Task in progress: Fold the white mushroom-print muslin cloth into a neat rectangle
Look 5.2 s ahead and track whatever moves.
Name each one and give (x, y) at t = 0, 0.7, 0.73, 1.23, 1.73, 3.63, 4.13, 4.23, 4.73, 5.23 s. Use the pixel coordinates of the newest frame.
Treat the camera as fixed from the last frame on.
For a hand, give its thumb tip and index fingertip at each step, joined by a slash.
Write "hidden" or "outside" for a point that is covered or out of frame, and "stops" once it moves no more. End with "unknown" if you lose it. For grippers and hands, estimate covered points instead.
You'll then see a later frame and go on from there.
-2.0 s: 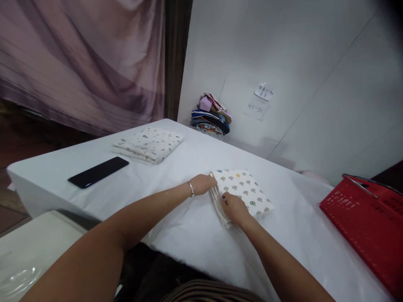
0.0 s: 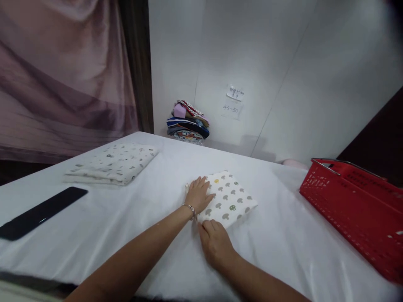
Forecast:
white mushroom-print muslin cloth: (223, 200) (217, 201) (216, 200) (214, 204) (217, 203) (226, 217) (220, 216) (220, 215) stops
left hand: (212, 194)/(208, 184) (209, 198)/(204, 186) (209, 198)/(204, 185) (208, 200)/(204, 187) (209, 199)/(204, 187) (200, 197)/(190, 185) (201, 195)/(195, 191) (202, 193)/(196, 191) (198, 189)/(196, 193) (200, 187)/(197, 190)
right hand: (204, 235)/(199, 234) (226, 203)/(227, 193) (225, 203)/(226, 194) (216, 180)/(220, 173) (212, 187)/(215, 178) (251, 223)/(255, 214) (220, 199)/(221, 189) (219, 200)/(221, 190) (220, 190)/(221, 185) (208, 187)/(207, 184)

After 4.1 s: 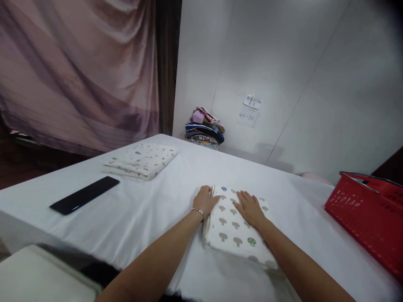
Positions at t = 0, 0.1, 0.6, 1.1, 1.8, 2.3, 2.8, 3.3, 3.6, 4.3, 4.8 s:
white mushroom-print muslin cloth: (236, 220) (237, 219) (237, 220) (239, 222) (238, 221) (239, 220) (240, 218) (241, 219) (245, 224) (238, 211) (237, 211)
left hand: (218, 196)/(212, 192) (219, 194)/(213, 192) (214, 190)/(212, 194) (217, 188)/(214, 191) (213, 189)/(213, 192) (210, 188)/(211, 190) (215, 210)/(209, 214) (212, 216)/(208, 220) (219, 220)/(213, 208) (204, 197)/(208, 192) (220, 197)/(217, 202)
right hand: (236, 203)/(237, 193) (235, 204)/(237, 194) (237, 194)/(237, 190) (225, 189)/(223, 186) (218, 188)/(215, 186) (217, 195)/(214, 186) (220, 215)/(216, 204) (223, 208)/(219, 199) (240, 195)/(241, 190) (257, 205)/(261, 212) (254, 199)/(253, 207)

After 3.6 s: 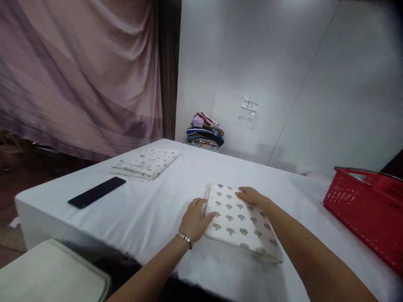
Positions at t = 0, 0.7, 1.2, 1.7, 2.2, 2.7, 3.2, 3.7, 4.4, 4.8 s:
white mushroom-print muslin cloth: (239, 217) (234, 207) (233, 206) (235, 208) (231, 208) stops
left hand: (213, 213)/(209, 203) (202, 193)/(206, 190) (216, 194)/(214, 199) (217, 192)/(216, 197) (212, 193)/(206, 196) stops
right hand: (236, 192)/(238, 188) (252, 201)/(257, 208) (249, 195)/(249, 203) (250, 197)/(247, 204) (239, 195)/(240, 187) (226, 184)/(223, 181) (222, 180)/(220, 182) (225, 180)/(224, 179) (238, 180)/(236, 182) (242, 180)/(240, 181)

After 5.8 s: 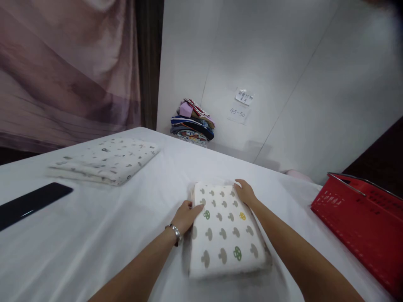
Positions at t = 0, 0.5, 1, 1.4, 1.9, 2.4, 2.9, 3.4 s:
white mushroom-print muslin cloth: (224, 223) (225, 222) (223, 221) (222, 220) (223, 222) (224, 222) (226, 226) (210, 230)
right hand: (236, 184)/(233, 181) (212, 191)/(213, 182) (204, 194)/(205, 183) (211, 194)/(214, 185) (229, 192)/(231, 185) (245, 210)/(240, 215) (238, 207)/(240, 204) (213, 216)/(213, 211)

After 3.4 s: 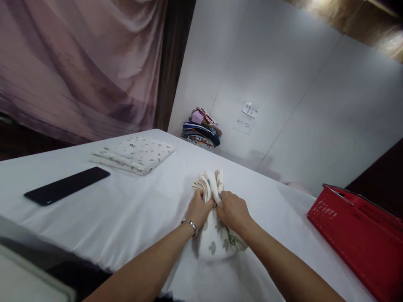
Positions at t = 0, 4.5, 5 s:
white cloth with small scattered prints: (135, 154) (141, 154) (182, 176)
left hand: (212, 198)/(207, 195) (139, 165)/(126, 162) unknown

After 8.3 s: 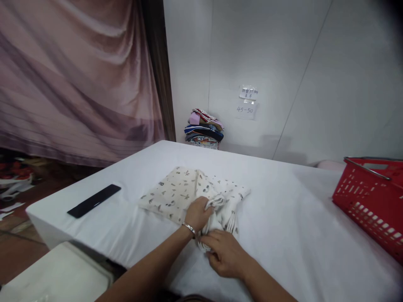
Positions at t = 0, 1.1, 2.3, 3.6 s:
white cloth with small scattered prints: (196, 201) (191, 204) (219, 184) hidden
left hand: (212, 208)/(211, 206) (189, 214)/(191, 204) (179, 175)/(178, 172) unknown
right hand: (211, 256)/(199, 244) (224, 209)/(226, 218) (281, 158)/(277, 157) unknown

